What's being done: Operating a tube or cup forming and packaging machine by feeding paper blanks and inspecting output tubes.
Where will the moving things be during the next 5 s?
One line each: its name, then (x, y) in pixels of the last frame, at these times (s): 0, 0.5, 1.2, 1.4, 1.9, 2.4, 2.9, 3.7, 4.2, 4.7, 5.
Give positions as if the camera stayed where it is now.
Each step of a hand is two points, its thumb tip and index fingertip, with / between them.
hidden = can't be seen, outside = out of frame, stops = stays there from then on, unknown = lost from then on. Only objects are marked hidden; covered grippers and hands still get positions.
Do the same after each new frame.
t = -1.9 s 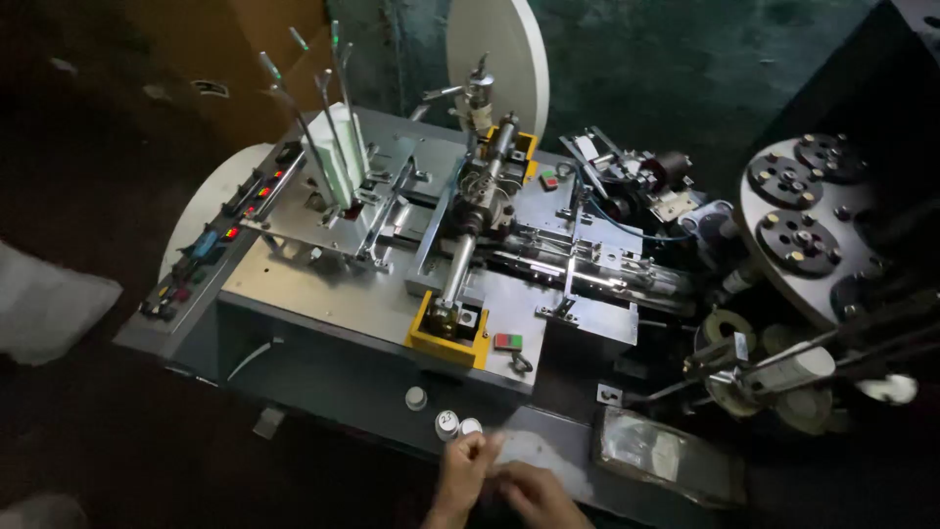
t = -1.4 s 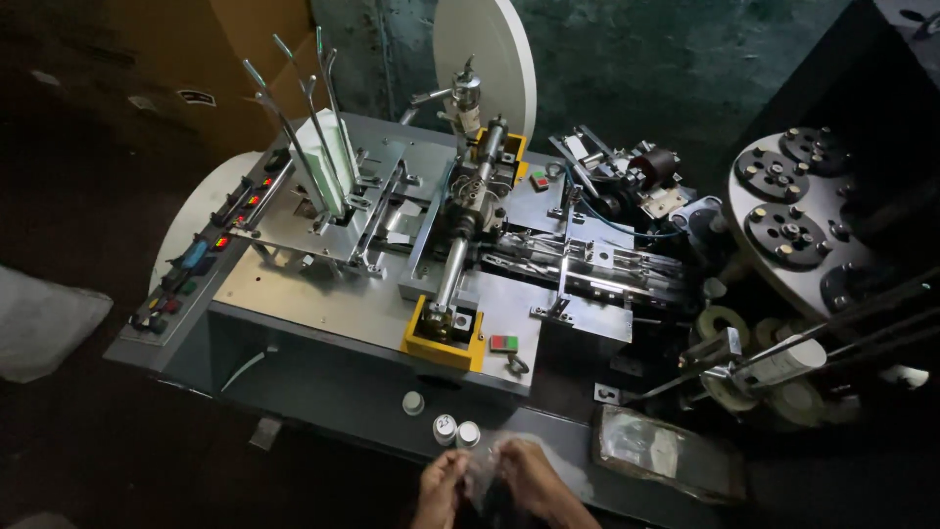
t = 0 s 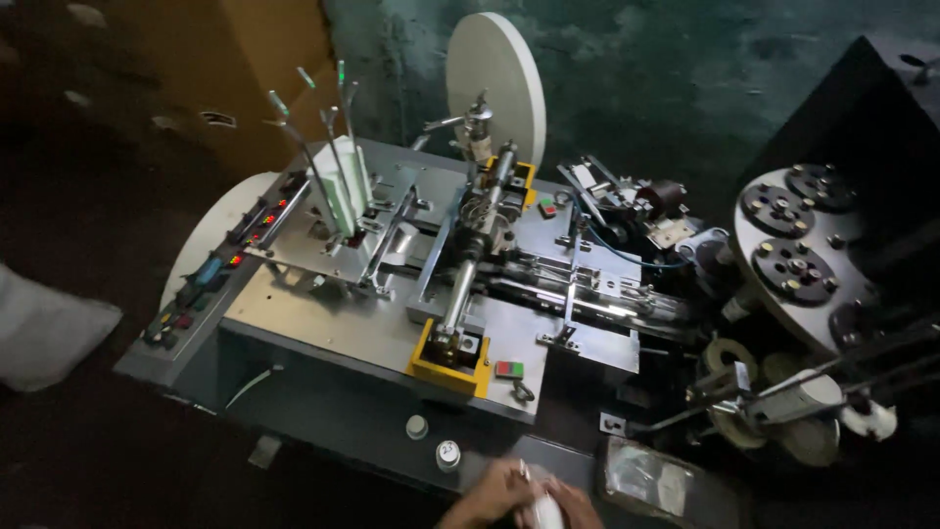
stack of white paper cups: (801, 398) (801, 398) outside outside (535, 484) (543, 482) (526, 470) (492, 455) stops
left hand: (536, 490)/(538, 479) (549, 523)/(547, 519) (509, 503)/(508, 498) (510, 491)/(510, 481) (477, 447)/(511, 429) (467, 473)/(516, 454) (470, 503)/(465, 477) (459, 496)/(443, 460) (450, 526)/(446, 515) outside/(444, 524) outside/(458, 522)

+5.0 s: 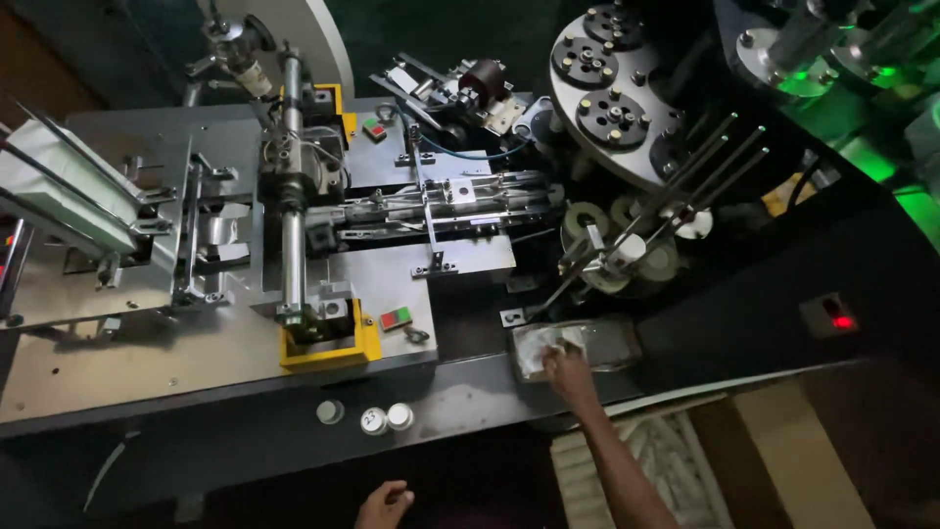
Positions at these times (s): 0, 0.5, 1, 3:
stack of white paper cups: (399, 417) (399, 417) (399, 417) (457, 406)
clear plastic sleeve: (558, 348) (484, 401) (458, 445) (470, 399)
left hand: (413, 490)/(406, 482) (472, 427)/(449, 399) (453, 430)/(451, 444) (410, 417)/(435, 405)
right hand: (545, 355)/(549, 349) (505, 395)/(500, 375) (470, 441)/(463, 414) (451, 434)/(444, 428)

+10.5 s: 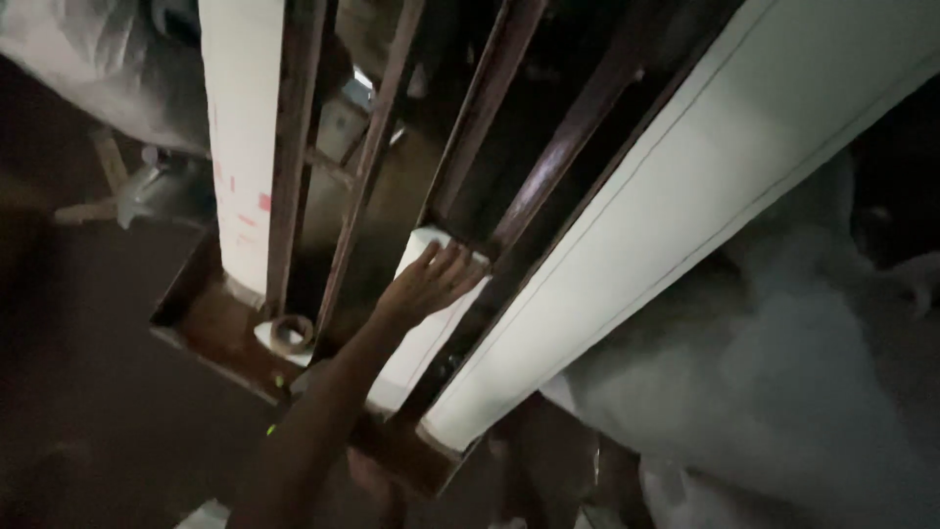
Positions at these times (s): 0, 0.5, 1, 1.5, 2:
plastic-wrapped weight block: hidden hidden outside (424, 455) (369, 453)
stack of printed paper blanks: (441, 256) (452, 257) (436, 283) outside outside
left hand: (458, 282)/(483, 256) (454, 286)/(489, 258) (448, 318)/(472, 291) outside outside

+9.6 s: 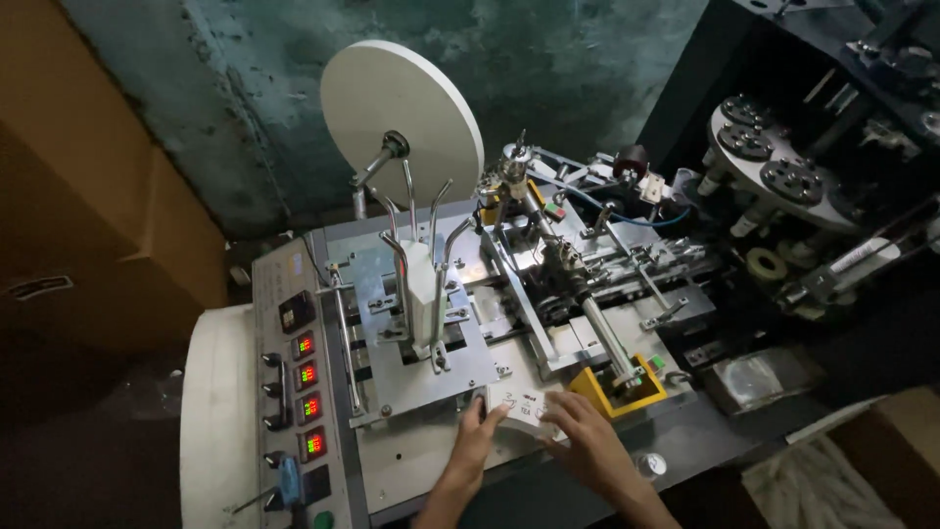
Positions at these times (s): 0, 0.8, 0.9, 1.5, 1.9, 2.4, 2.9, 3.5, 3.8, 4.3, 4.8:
stack of printed paper blanks: (524, 411) (555, 412) (555, 412) (555, 412) (555, 412) (555, 412) (540, 411) (553, 414) (553, 414) (546, 413) (557, 413)
small bundle of printed paper blanks: hidden (515, 447) (512, 446) (469, 454) (444, 474) (470, 458) (472, 467) (493, 447) (472, 448) (474, 463) (505, 448)
left hand: (503, 407)/(501, 394) (529, 465)/(503, 407) (529, 464)/(509, 413) (473, 472)/(455, 429) (448, 486)/(430, 453) (472, 478)/(434, 422) (473, 467)/(457, 440) (511, 461)/(497, 421) (480, 468)/(441, 402) (467, 457)/(451, 427) (524, 466)/(506, 414)
right hand: (543, 437)/(544, 416) (539, 460)/(522, 437) (527, 447)/(508, 446) (504, 487)/(498, 449) (493, 504)/(487, 459) (498, 484)/(497, 463) (563, 434)/(566, 417) (523, 477)/(512, 447) (499, 474)/(499, 449) (555, 437)/(555, 417) (529, 481)/(508, 451)

